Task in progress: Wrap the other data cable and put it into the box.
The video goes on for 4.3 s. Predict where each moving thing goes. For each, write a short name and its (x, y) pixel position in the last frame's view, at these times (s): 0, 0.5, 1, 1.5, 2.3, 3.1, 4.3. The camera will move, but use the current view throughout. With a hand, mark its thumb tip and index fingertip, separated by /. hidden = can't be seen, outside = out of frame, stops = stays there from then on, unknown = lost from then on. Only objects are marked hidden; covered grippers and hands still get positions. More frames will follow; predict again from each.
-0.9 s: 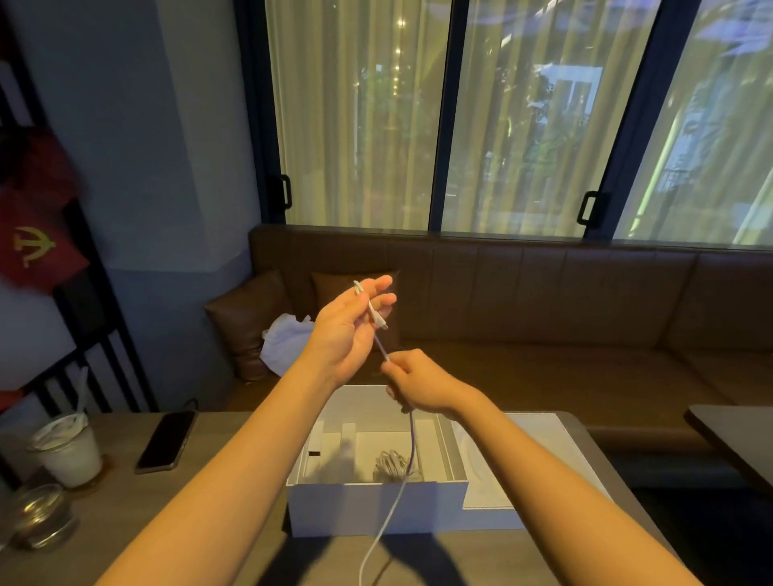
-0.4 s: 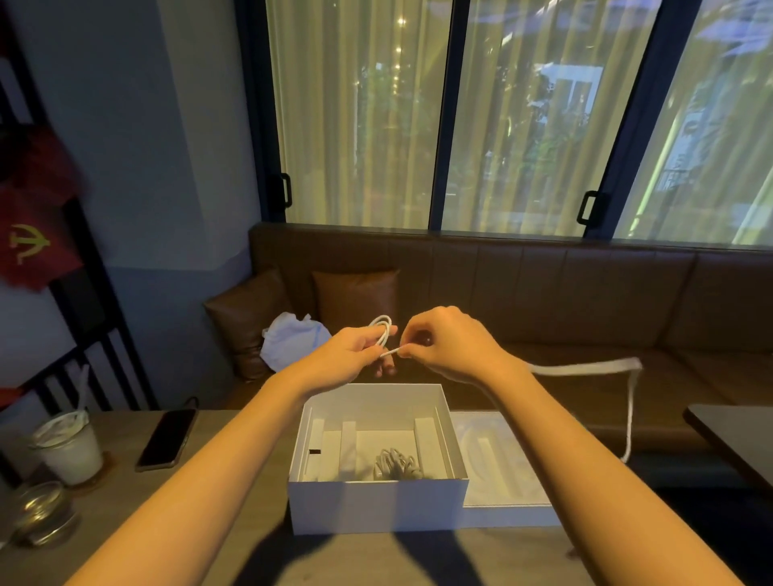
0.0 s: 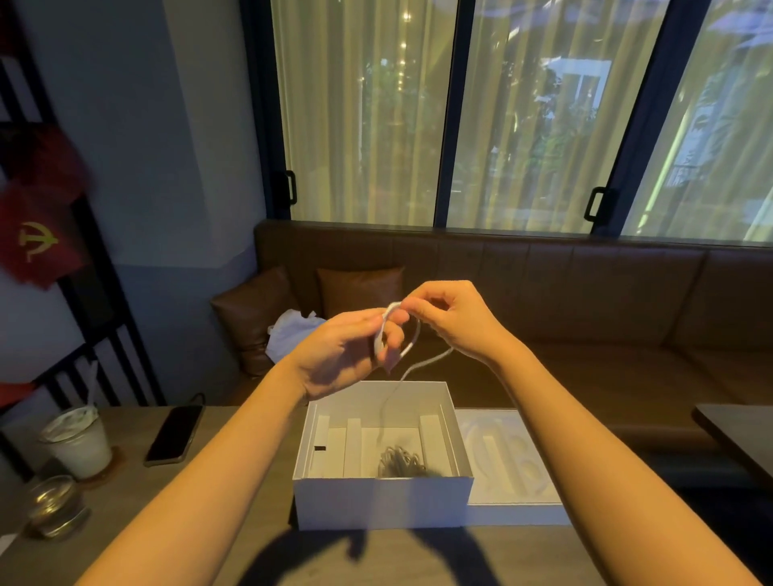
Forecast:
white data cable: (394, 331) (331, 259) (374, 327) (349, 309) (372, 332) (377, 355) (380, 435)
left hand: (391, 314)/(414, 320) (347, 269)/(352, 245) (368, 304)/(390, 337) (347, 279)/(365, 281) (367, 305)/(377, 328) (359, 341)/(375, 348) (363, 440)/(366, 434)
right hand: (403, 300)/(397, 308) (355, 371)/(350, 371) (400, 287)/(387, 283) (350, 365)/(339, 347) (388, 324)/(374, 318) (384, 360)/(387, 353) (391, 431)/(394, 433)

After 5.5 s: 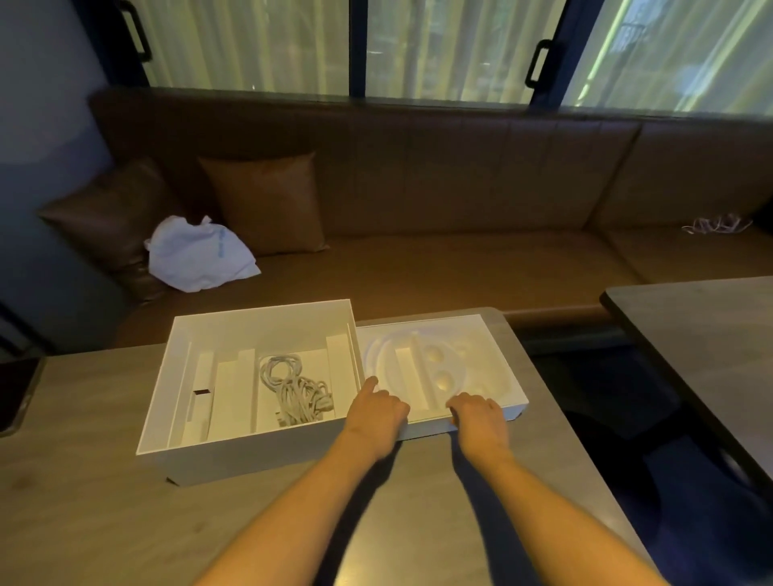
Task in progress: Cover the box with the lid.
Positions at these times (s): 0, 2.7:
white box lid: (440, 366) (276, 371)
left hand: (390, 419)/(396, 419) (173, 345)/(176, 345)
right hand: (455, 414)/(452, 411) (355, 334)/(347, 340)

